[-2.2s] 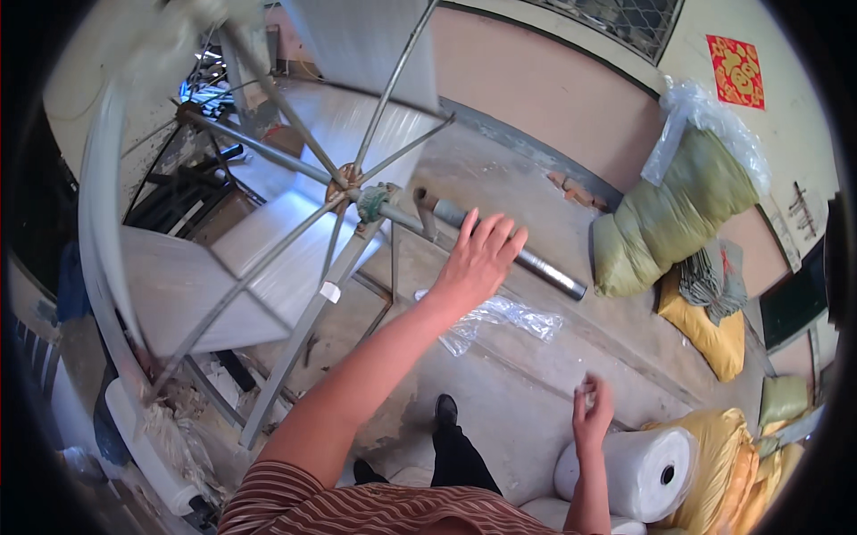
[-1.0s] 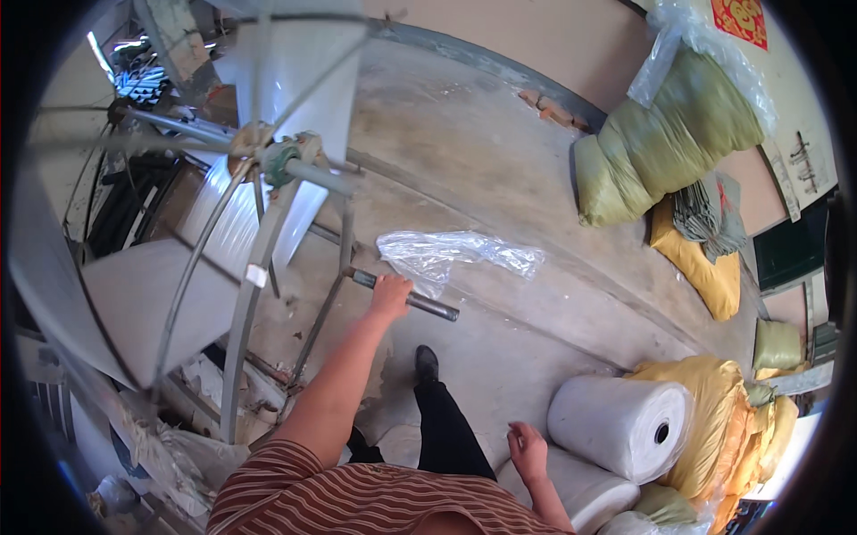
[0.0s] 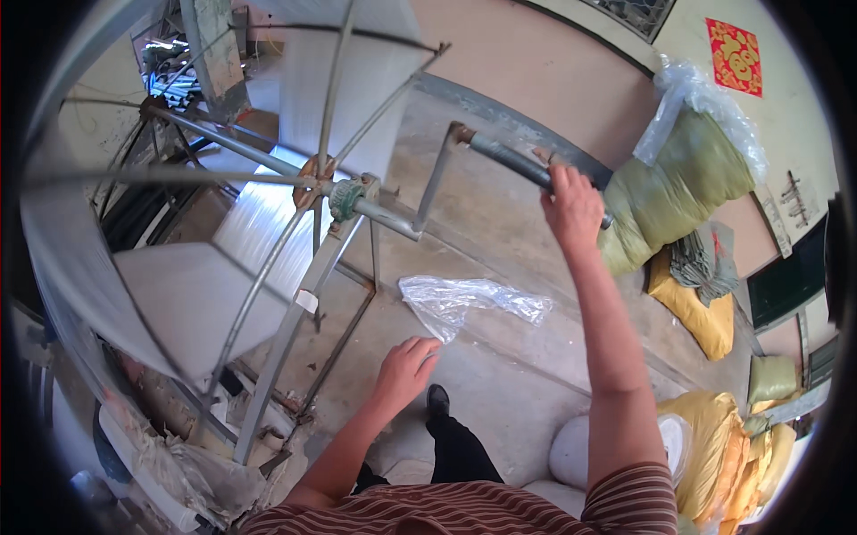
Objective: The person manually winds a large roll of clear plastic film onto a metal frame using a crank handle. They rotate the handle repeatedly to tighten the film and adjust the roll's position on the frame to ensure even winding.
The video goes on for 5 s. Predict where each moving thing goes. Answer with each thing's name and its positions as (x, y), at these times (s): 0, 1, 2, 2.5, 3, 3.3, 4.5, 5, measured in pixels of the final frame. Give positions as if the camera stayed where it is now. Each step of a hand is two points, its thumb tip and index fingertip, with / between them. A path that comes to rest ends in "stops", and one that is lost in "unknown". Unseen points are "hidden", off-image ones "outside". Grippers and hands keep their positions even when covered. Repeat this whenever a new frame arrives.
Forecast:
metal crank handle: (536, 174) (423, 341) (532, 166) (482, 244) (439, 346) (440, 357) (503, 208) (334, 277)
spoked metal winding frame: (313, 182) (311, 178) (303, 186) (275, 197) (330, 178) (329, 184) (324, 191) (305, 196)
clear plastic film sheet: (261, 234) (248, 254) (263, 233) (251, 251) (240, 260) (210, 268) (90, 173) (115, 146)
left hand: (435, 359)/(437, 345) (380, 405)/(380, 392) (514, 173)/(529, 149) (471, 239)/(479, 228) (431, 341)/(435, 329) (356, 426)/(347, 409) (55, 339)/(60, 336) (86, 336)/(85, 331)
right hand: (552, 192)/(554, 175) (432, 365)/(444, 347) (514, 515)/(516, 513) (532, 462)/(539, 452) (436, 386)/(448, 346) (443, 391)/(457, 353) (554, 233)/(571, 215) (461, 49)/(484, 15)

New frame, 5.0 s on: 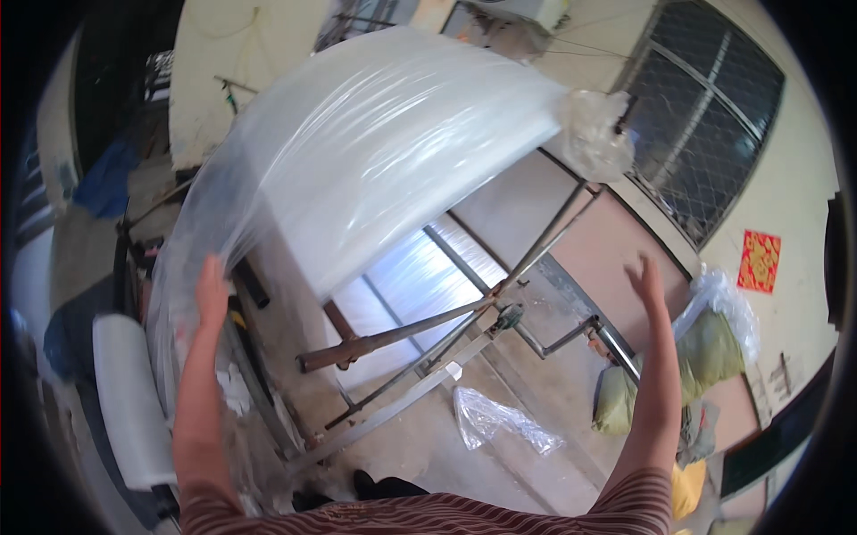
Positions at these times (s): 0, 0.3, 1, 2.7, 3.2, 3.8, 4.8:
spoked metal winding frame: (493, 301) (487, 316) hidden (497, 292) (498, 292) (500, 293) (488, 284)
clear plastic film sheet: (388, 160) (384, 164) (318, 195) (344, 193) (360, 181) (366, 171) (362, 187)
left hand: (214, 266)/(215, 260) (224, 307)/(226, 303) (221, 356)/(218, 356) (332, 202)/(331, 197) (369, 198)/(367, 183) (379, 155)/(365, 172) (335, 243)/(320, 255)
right hand: (625, 268)/(639, 252) (637, 107)/(649, 111) unknown

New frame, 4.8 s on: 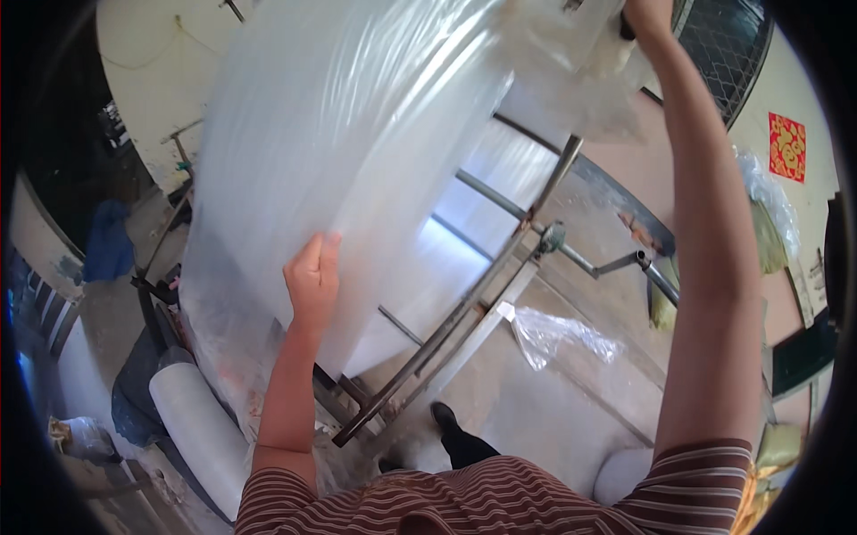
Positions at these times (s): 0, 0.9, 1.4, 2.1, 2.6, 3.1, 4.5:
spoked metal winding frame: (528, 225) (559, 231) (533, 222) (535, 228) (533, 238) (532, 231) (527, 227)
clear plastic film sheet: (341, 160) (344, 136) (353, 152) (352, 146) (333, 164) (350, 139) (365, 175)
left hand: (334, 238)/(323, 257) (417, 42)/(398, 72) (425, 44)/(396, 88) (394, 144)/(382, 161) (228, 155)/(227, 151) (272, 153)/(254, 146) (307, 51)/(316, 80)

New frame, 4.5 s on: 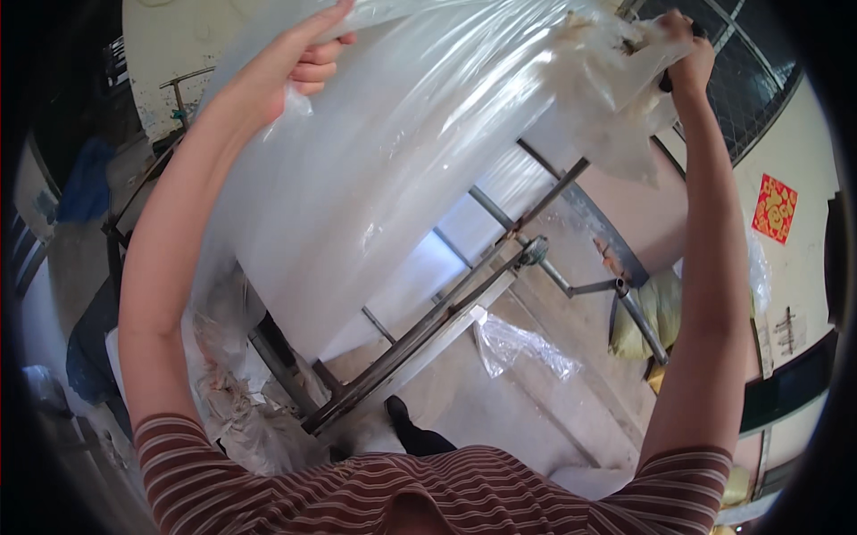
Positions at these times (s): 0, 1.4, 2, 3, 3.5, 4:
spoked metal winding frame: (516, 234) (523, 234) (533, 221) (495, 245) (512, 269) (559, 342)
clear plastic film sheet: (382, 154) (368, 112) (434, 78) (373, 192) (357, 222) (446, 290)
left hand: (354, 14)/(352, 46) (344, 77)/(323, 56) outside (216, 140)/(250, 173) (248, 227)/(240, 205) (376, 359)/(413, 355)
right hand: (674, 18)/(666, 24) (653, 5)/(638, 17) (654, 4)/(642, 10) outside/(673, 9) unknown

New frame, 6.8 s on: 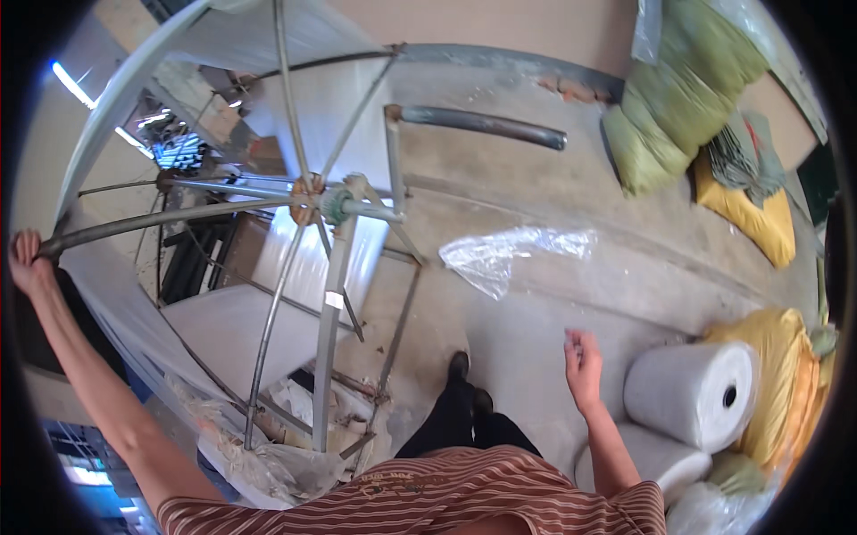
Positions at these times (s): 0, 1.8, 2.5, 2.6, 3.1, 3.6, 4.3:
metal crank handle: (479, 124) (529, 118) (523, 192) (525, 189) (517, 223) (515, 253) (535, 217)
spoked metal winding frame: (307, 199) (348, 178) (353, 181) (355, 172) (348, 167) (344, 176) (311, 210)
clear plastic film sheet: (274, 274) (302, 268) (309, 257) (305, 260) (313, 246) (310, 239) (246, 238)
right hand: (569, 347)/(568, 337) (548, 134)/(547, 121) (542, 205)/(542, 192) (537, 216)/(539, 209) (520, 265)/(525, 256) (507, 310)/(515, 300) (505, 310)/(518, 304)

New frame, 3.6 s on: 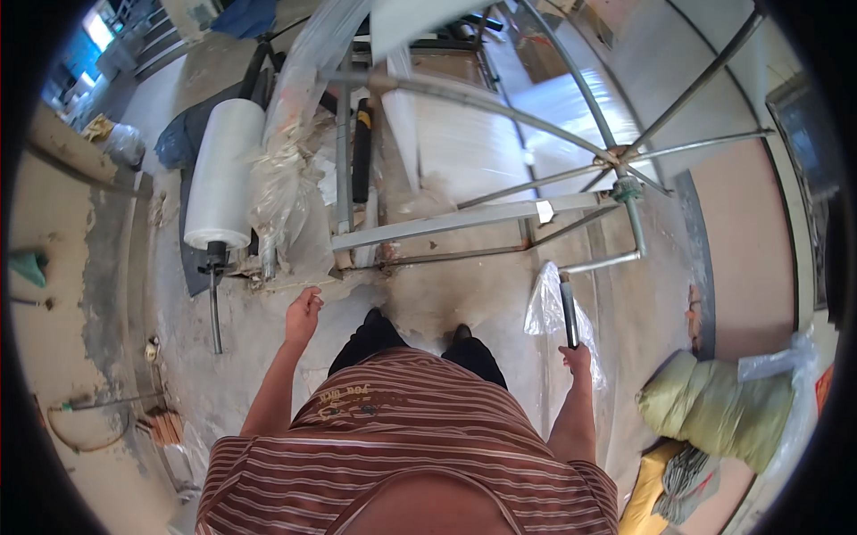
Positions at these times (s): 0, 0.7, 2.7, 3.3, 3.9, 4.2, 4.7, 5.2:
metal crank handle: (570, 318) (619, 324) (715, 296) (706, 284) (633, 297) (589, 307) (559, 320) (665, 330)
spoked metal winding frame: (616, 160) (615, 158) (713, 213) (643, 172) (613, 151) (592, 138) (624, 160) (668, 184)
clear plastic film sheet: (529, 134) (525, 72) (683, 198) (660, 190) (621, 188) (583, 176) (559, 146) (623, 172)
left hand: (317, 299)/(318, 291) (353, 243)/(351, 229) outside (700, 297)/(720, 296) (627, 310)/(643, 307) (582, 316)/(594, 314) (554, 330)/(564, 333) (669, 328)/(676, 334)
right hand: (560, 348)/(569, 350) (612, 364)/(622, 371) (712, 331)/(723, 331) (700, 310)/(710, 314) (629, 316)/(636, 315) (583, 324)/(592, 327) (552, 351)/(562, 354) (486, 474)/(493, 474)

